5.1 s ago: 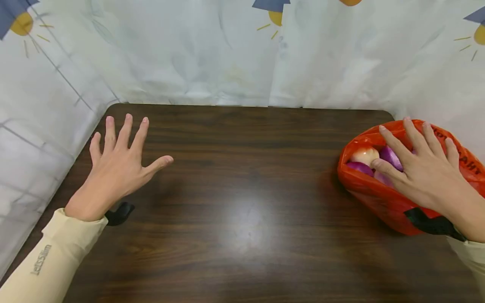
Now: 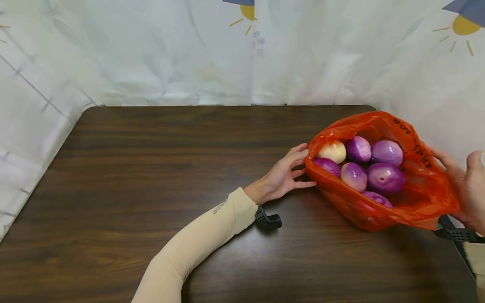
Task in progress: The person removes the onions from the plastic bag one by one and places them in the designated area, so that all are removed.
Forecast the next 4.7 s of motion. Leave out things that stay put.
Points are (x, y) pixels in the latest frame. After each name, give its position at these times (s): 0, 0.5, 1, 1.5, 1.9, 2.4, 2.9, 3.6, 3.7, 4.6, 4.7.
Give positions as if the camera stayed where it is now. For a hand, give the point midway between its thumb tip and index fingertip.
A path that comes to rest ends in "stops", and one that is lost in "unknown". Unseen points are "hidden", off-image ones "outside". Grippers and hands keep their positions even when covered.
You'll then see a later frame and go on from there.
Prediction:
red plastic bag: (380, 173) (380, 172) (380, 172) (379, 172) (371, 172) (351, 171) (331, 171) (301, 171) (298, 171) (273, 167) (274, 167)
left hand: (303, 146) (308, 153) (305, 154) (306, 155) (300, 154) (285, 153) (268, 153) (242, 148) (238, 148) (217, 144) (214, 142)

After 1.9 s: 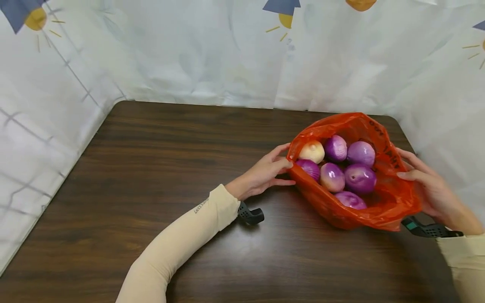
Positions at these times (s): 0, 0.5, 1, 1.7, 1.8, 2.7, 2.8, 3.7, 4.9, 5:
red plastic bag: (353, 172) (335, 171) (316, 171) (288, 169) (284, 169) (261, 166) stops
left hand: (288, 154) (273, 153) (257, 151) (232, 146) (228, 146) (207, 142) (205, 140) stops
right hand: (391, 160) (373, 159) (354, 160) (327, 159) (323, 159) (303, 157) (304, 156) (294, 133) (277, 172) (277, 173)

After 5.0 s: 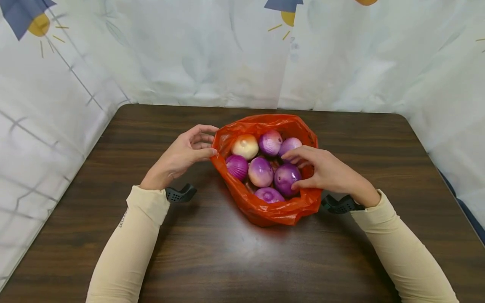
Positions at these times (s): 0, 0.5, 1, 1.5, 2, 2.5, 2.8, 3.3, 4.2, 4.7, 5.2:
large dark purple onion: (287, 179) (288, 181) (288, 181) (288, 181) (290, 173) (296, 166) (305, 158) (320, 147) (345, 127) (347, 127) (342, 136)
right hand: (282, 174) (282, 179) (282, 182) (284, 181) (289, 174) (296, 166) (305, 159) (321, 147) (344, 128) (346, 127) (339, 135)

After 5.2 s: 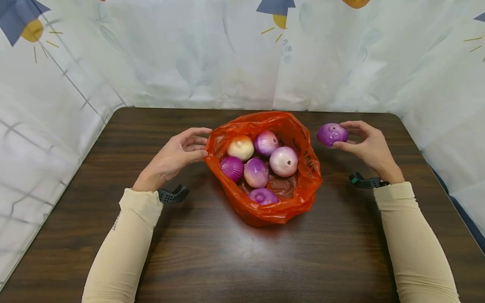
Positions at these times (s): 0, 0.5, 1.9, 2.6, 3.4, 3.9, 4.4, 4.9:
large dark purple onion: (333, 136) (328, 142) (325, 151) stops
right hand: (333, 135) (330, 140) (333, 135) (325, 132) (284, 155) (279, 158) (276, 162) (273, 165)

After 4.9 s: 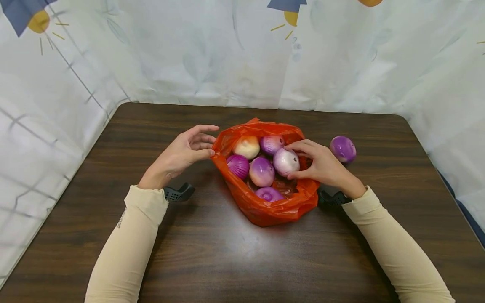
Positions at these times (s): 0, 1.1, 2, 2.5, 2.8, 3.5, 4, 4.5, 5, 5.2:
pale lavender onion: (286, 162) (289, 159) (312, 142) (348, 134) (363, 133) (384, 132) (381, 138) (378, 143) (373, 148) (373, 149)
right hand: (280, 164) (284, 161) (315, 144) (353, 137) (367, 135) (385, 133) (382, 138) (378, 142) (375, 147) (374, 147)

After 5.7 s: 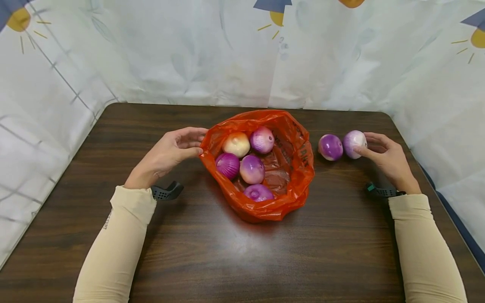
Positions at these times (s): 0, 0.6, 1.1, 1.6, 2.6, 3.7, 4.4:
pale lavender onion: (355, 144) (347, 137) stops
right hand: (358, 142) (363, 140) (363, 133) (335, 133) (254, 176) (248, 199) (252, 201)

